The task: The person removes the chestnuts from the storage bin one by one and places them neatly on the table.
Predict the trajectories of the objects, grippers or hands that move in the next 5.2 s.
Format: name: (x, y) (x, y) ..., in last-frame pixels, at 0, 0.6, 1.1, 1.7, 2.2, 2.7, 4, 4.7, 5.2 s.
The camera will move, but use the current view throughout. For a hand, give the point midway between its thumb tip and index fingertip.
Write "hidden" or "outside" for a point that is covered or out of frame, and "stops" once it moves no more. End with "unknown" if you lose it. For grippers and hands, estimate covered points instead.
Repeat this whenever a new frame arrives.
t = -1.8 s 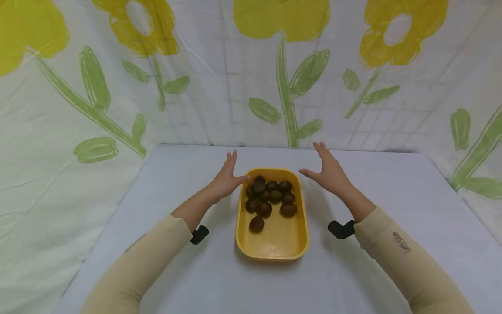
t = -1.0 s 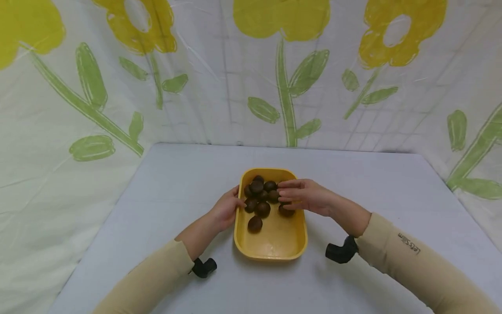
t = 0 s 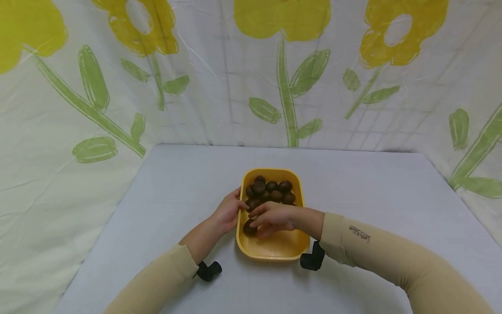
brown chestnut: (249, 228) (247, 223) (247, 220) (257, 212) (285, 186) (317, 174) (314, 186) stops
right hand: (247, 223) (242, 221) (241, 219) (250, 217) (281, 187) (311, 175) (311, 188) (307, 172) (290, 167)

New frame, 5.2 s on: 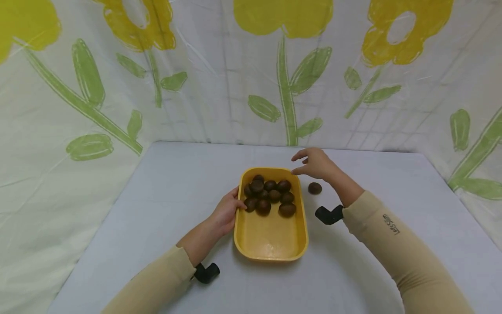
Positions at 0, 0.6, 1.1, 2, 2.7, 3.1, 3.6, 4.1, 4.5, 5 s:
brown chestnut: (263, 207) (263, 207) (263, 207) (258, 208) (261, 200) (268, 193) (291, 183) (323, 178) (338, 184) (345, 189)
right hand: (289, 167) (265, 180) (259, 198) (254, 215) (256, 205) (262, 197) (284, 184) (318, 178) (331, 184) (338, 188)

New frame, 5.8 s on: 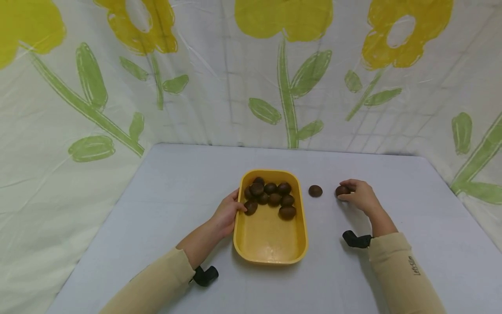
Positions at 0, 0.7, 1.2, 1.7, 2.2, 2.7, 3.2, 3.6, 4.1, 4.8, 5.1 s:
brown chestnut: (250, 207) (250, 207) (250, 207) (250, 207) (250, 207) (250, 207) (248, 207) (247, 208) (250, 204) (274, 186) (289, 181)
right hand: (337, 190) (333, 182) (311, 169) (280, 175) (254, 192) (246, 201) (244, 211) (243, 214) (244, 213) (267, 193) (282, 184)

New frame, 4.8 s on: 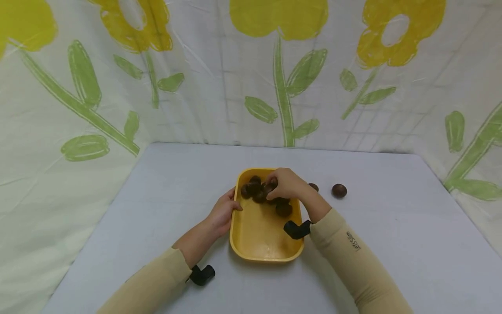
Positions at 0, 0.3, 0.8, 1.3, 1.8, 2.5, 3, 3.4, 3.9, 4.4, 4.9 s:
brown chestnut: (271, 185) (285, 180) (318, 179) (353, 179) (370, 190) (366, 194) stops
right hand: (263, 192) (278, 183) (313, 179) (348, 178) (364, 189) (362, 193) (362, 189) (351, 177) (322, 163) (288, 167) (266, 182)

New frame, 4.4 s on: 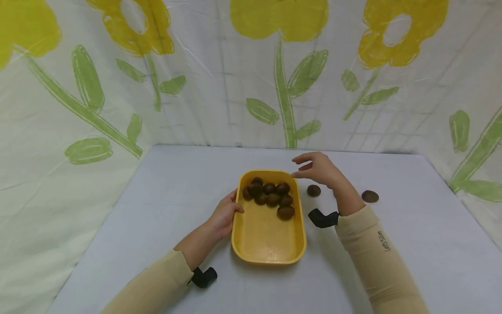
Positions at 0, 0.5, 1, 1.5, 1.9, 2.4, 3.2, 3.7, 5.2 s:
brown chestnut: (273, 200) (273, 200) (273, 200) (269, 200) (269, 194) (281, 182) (327, 173) (359, 177) (400, 197)
right hand: (290, 168) (267, 183) (262, 193) (262, 204) (263, 202) (272, 191) (320, 174) (353, 176) (397, 195)

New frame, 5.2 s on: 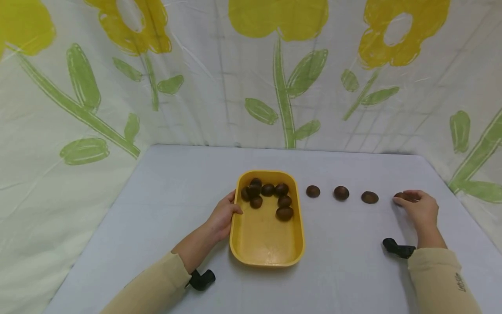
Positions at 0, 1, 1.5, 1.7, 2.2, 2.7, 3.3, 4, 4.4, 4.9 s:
right hand: (397, 196) (399, 189) (391, 178) (379, 170) (339, 162) (302, 158) (267, 172) (254, 196) (249, 203) (247, 211)

